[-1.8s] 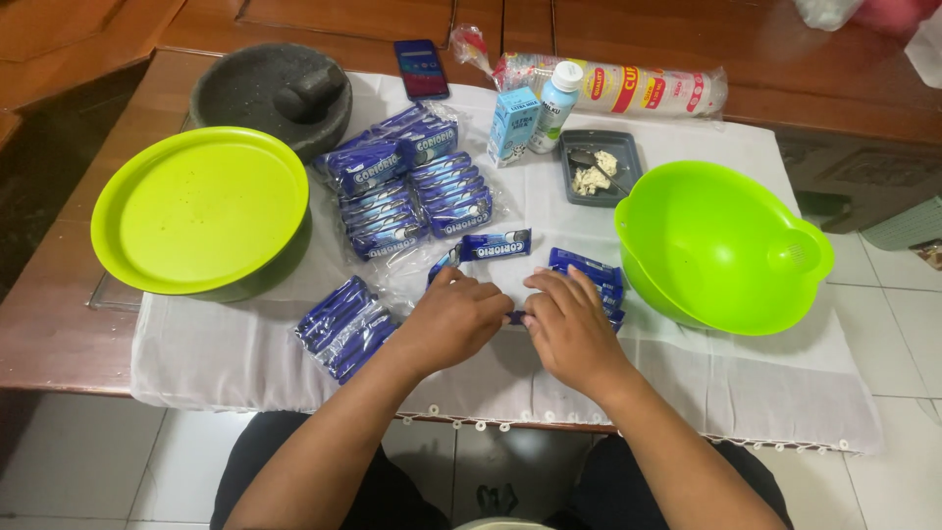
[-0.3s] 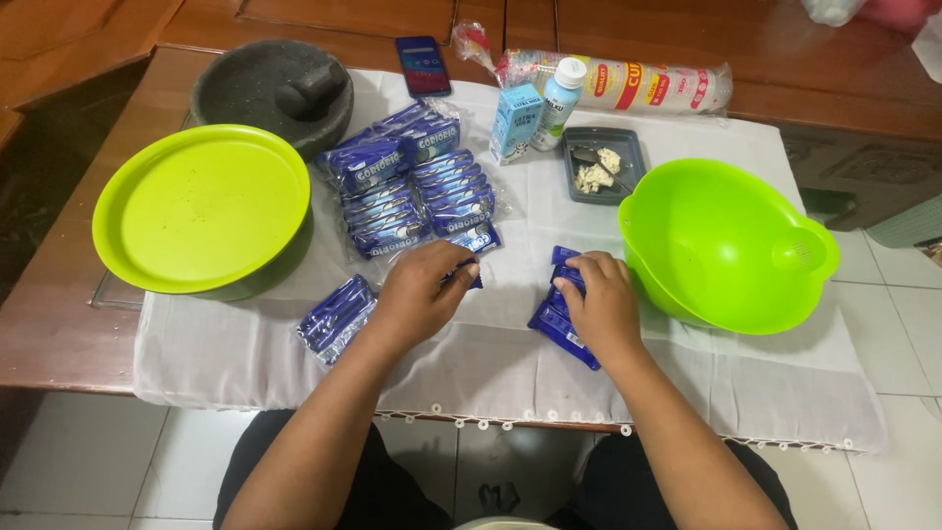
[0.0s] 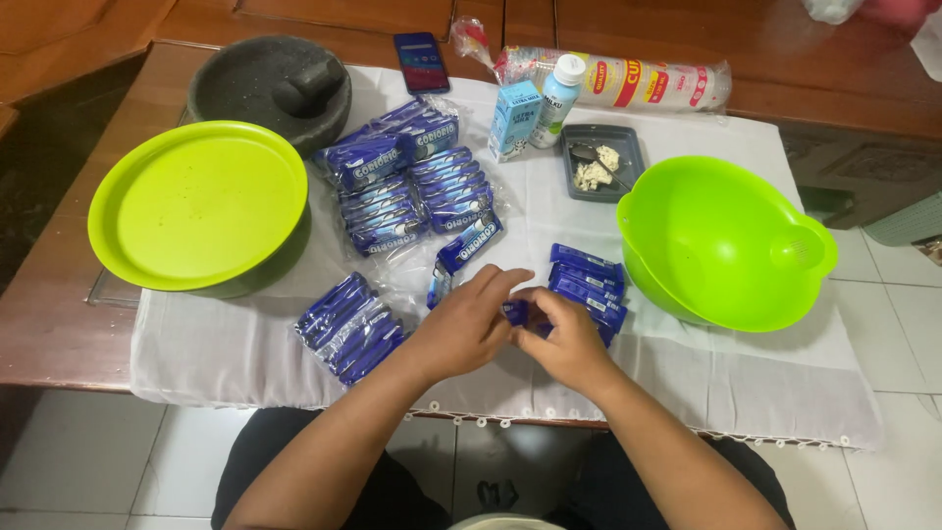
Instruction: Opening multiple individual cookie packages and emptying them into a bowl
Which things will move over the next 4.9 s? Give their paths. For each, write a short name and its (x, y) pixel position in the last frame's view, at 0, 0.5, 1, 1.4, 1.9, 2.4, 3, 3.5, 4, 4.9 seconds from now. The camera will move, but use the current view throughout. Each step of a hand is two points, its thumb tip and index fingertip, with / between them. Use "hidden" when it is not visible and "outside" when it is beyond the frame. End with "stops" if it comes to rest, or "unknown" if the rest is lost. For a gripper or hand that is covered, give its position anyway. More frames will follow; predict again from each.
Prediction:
blue cookie packet: (514, 311) (526, 294) (530, 307) (529, 320) (531, 313) (526, 309) (539, 305) (565, 270) (592, 279) (592, 279)
blue cookie packet: (439, 286) (473, 299) (501, 303) (510, 323) (511, 311) (501, 304) (496, 307) (474, 287) (499, 294) (527, 307)
blue cookie packet: (471, 241) (464, 247) (427, 247) (430, 261) (430, 264) (430, 268) (431, 268) (421, 260) (427, 263) (509, 306)
left hand: (497, 320)/(527, 275) (492, 303)/(493, 292) (496, 312)/(497, 303) (509, 319)/(514, 316) (509, 306)/(518, 303) (504, 302)/(510, 305) (516, 306)/(502, 315) (468, 286)/(487, 279) (499, 297)/(506, 285) (502, 307)/(502, 301)
right hand: (502, 338)/(511, 304) (546, 304)/(552, 278) (539, 312)/(536, 295) (525, 314)/(522, 320) (528, 296)/(527, 307) (522, 294)/(524, 304) (520, 298)/(524, 307) (565, 274)/(569, 270) (523, 314)/(536, 263) (529, 315)/(528, 296)

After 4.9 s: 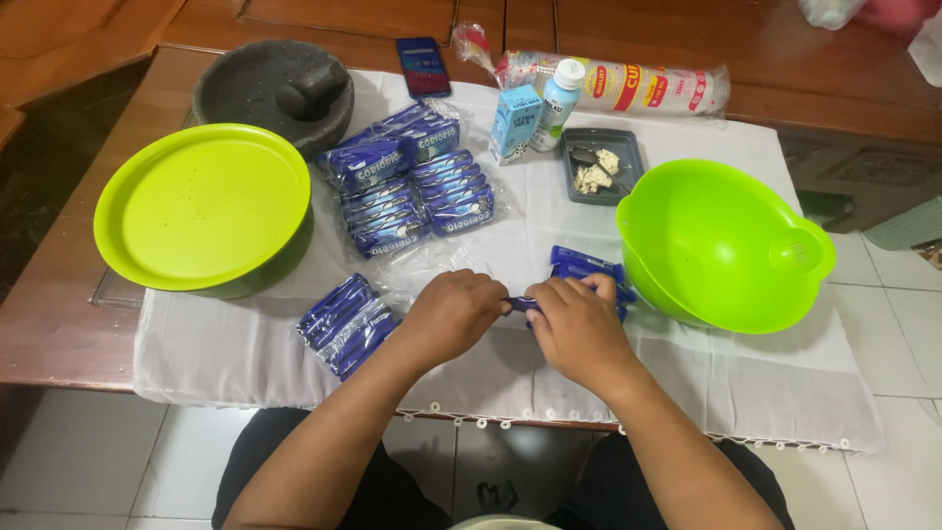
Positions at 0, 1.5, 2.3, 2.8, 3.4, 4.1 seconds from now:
clear plastic cookie bag: (371, 305) (371, 305) (401, 298) (417, 306) (429, 296) (444, 282)
blue cookie packet: (527, 305) (567, 269) (580, 266) (589, 263) stops
blue cookie packet: (508, 302) (456, 287) (540, 255) (488, 270) stops
strip of blue cookie packets: (349, 325) (349, 325) (364, 332) (382, 336) (390, 325) (400, 294)
left hand: (501, 304)/(502, 299) (463, 254)/(468, 257) (376, 292)/(342, 274) (365, 291)/(370, 289) (383, 296)/(376, 283) (398, 274)/(396, 252)
right hand: (529, 313)/(528, 294) (557, 276)/(576, 253) (576, 252)/(559, 242) (475, 275)/(487, 252) (493, 262)/(499, 254) (512, 243)/(536, 220)

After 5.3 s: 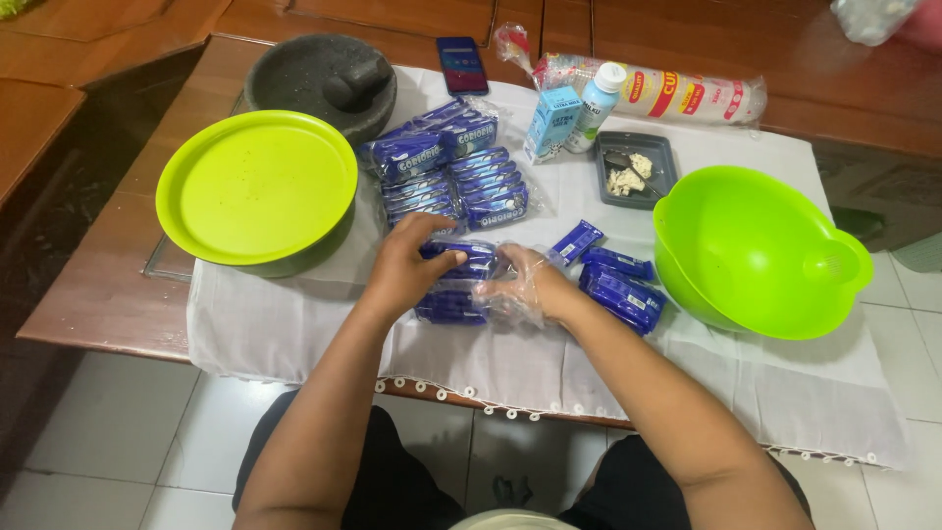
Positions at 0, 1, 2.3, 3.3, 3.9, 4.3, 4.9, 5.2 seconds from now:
clear plastic cookie bag: (486, 287) (480, 273) (390, 306) (432, 296) (357, 295) (353, 300) (515, 153) (600, 196)
strip of blue cookie packets: (458, 283) (539, 266) (505, 252) (487, 259) (533, 230) (532, 234) (547, 254) (564, 261)
left hand: (461, 260)/(454, 228) (408, 265)/(395, 270) (443, 288)/(458, 262) (424, 245)/(434, 217) (453, 269)/(428, 239) (431, 267)/(442, 263) (581, 161)/(595, 166) (601, 196)/(611, 191)
right hand: (471, 304)/(492, 268) (587, 265)/(590, 248) (547, 284)/(554, 254) (499, 278)/(509, 261) (553, 231)/(559, 217) (540, 242)/(545, 231) (491, 306)/(494, 292) (498, 307)/(492, 291)

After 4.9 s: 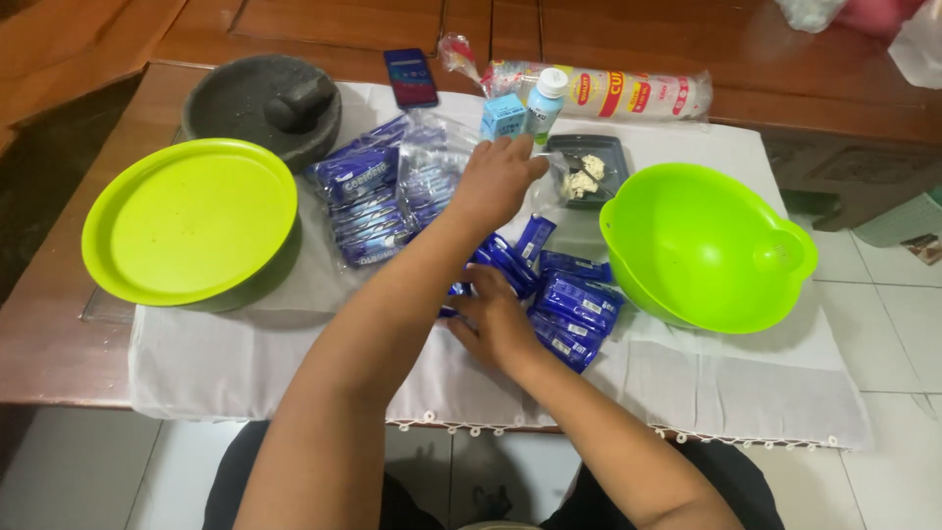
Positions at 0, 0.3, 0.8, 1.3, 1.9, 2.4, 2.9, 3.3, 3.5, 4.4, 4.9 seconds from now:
clear plastic cookie bag: (456, 165) (552, 200) (566, 174) (529, 179) stops
strip of blue cookie packets: (493, 268) (509, 275) (493, 269) (439, 259) (465, 277) (462, 281) (457, 284) (454, 283) stops
blue cookie packet: hidden hidden hidden (414, 250) (478, 305) (503, 329) (498, 340) (506, 327) (505, 326) (550, 282) (581, 281)
blue cookie packet: hidden hidden hidden hidden hidden hidden hidden hidden (464, 324) (463, 303) (485, 322)
left hand: (524, 168)/(539, 172) (553, 200)/(563, 194) (544, 200)/(552, 174) (428, 273)/(430, 230) (489, 356)/(474, 282) (478, 330)/(484, 322) (478, 346)/(485, 341) (484, 328)/(495, 325) (479, 338)/(486, 327) (463, 319)/(471, 300) (479, 344)/(478, 309)
right hand: (443, 324)/(446, 309) (451, 324)/(444, 308) (445, 321)/(446, 304) (438, 288)/(427, 274) (493, 328)/(506, 313) (502, 345)/(504, 322) (500, 343)/(497, 342) (513, 325)/(507, 325) (510, 320)/(506, 322) (552, 276)/(562, 279) (505, 323)/(501, 316)

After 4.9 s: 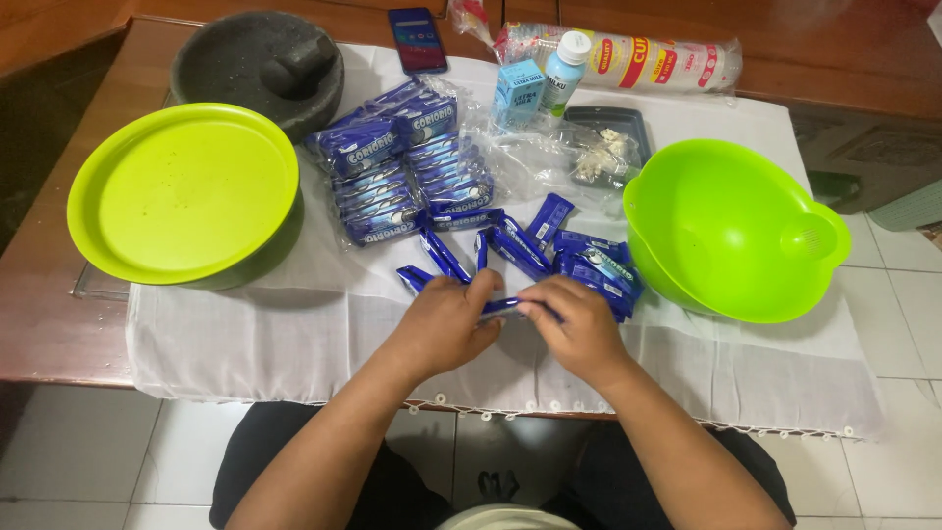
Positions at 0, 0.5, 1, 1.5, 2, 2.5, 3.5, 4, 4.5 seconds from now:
blue cookie packet: (505, 306) (521, 317) (518, 320) (577, 268) (574, 269) (604, 274) (604, 274) (604, 274) hidden
blue cookie packet: hidden hidden hidden (459, 279) (456, 290) (509, 298) (521, 318) (533, 318) (584, 264)
left hand: (493, 326)/(493, 290) (491, 323)/(502, 318) (504, 331)/(509, 320) (477, 288)/(484, 262) (477, 292)/(484, 257) (522, 312)/(525, 266) (496, 328)/(494, 324) (503, 316)/(499, 337) (482, 280)/(493, 287)
right hand: (522, 306)/(518, 299) (513, 327)/(519, 306) (516, 319)/(516, 321) (572, 262)/(582, 257) (567, 261)/(576, 263) (507, 338)/(506, 320) (512, 331)/(510, 318) (519, 323)/(517, 321) (583, 265)/(592, 243)

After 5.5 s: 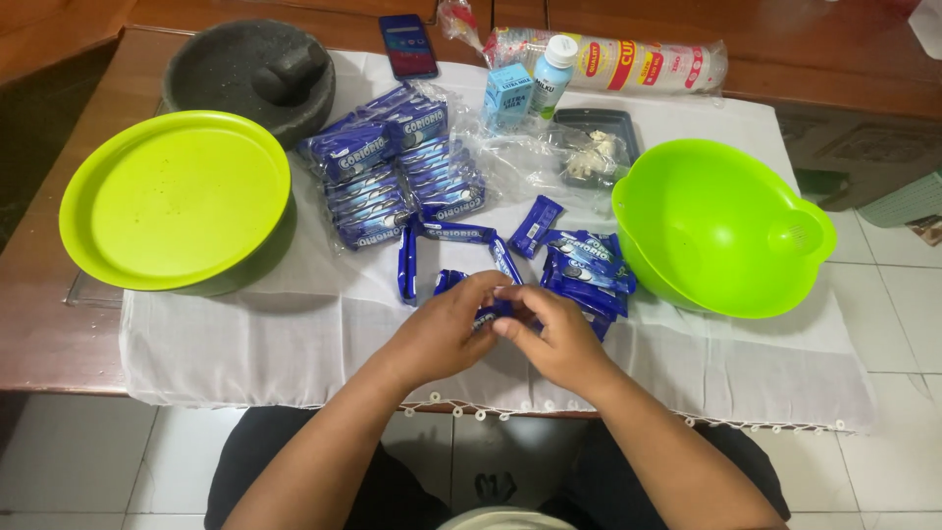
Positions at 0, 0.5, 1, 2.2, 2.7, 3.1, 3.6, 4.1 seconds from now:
strip of blue cookie packets: (456, 262) (442, 267) (443, 264) (439, 260) (449, 260) (440, 255) (432, 262) (433, 266)
blue cookie packet: (497, 308) (514, 318) (509, 320) (518, 247) (531, 240) stops
blue cookie packet: hidden hidden hidden (443, 291) (496, 306) (518, 294) (507, 321) (532, 306)
left hand: (491, 333)/(504, 281) (486, 334)/(488, 315) (490, 334)/(498, 322) (461, 289)/(464, 258) (513, 333)/(497, 265) (483, 319)/(479, 308) (492, 330)/(493, 325) (484, 314)/(505, 310)
right hand: (496, 327)/(497, 300) (514, 328)/(506, 285) (503, 329)/(505, 317) (525, 236)/(521, 235) (497, 323)/(502, 306) (543, 301)/(558, 285) (505, 324)/(506, 314) (534, 299)/(527, 300)

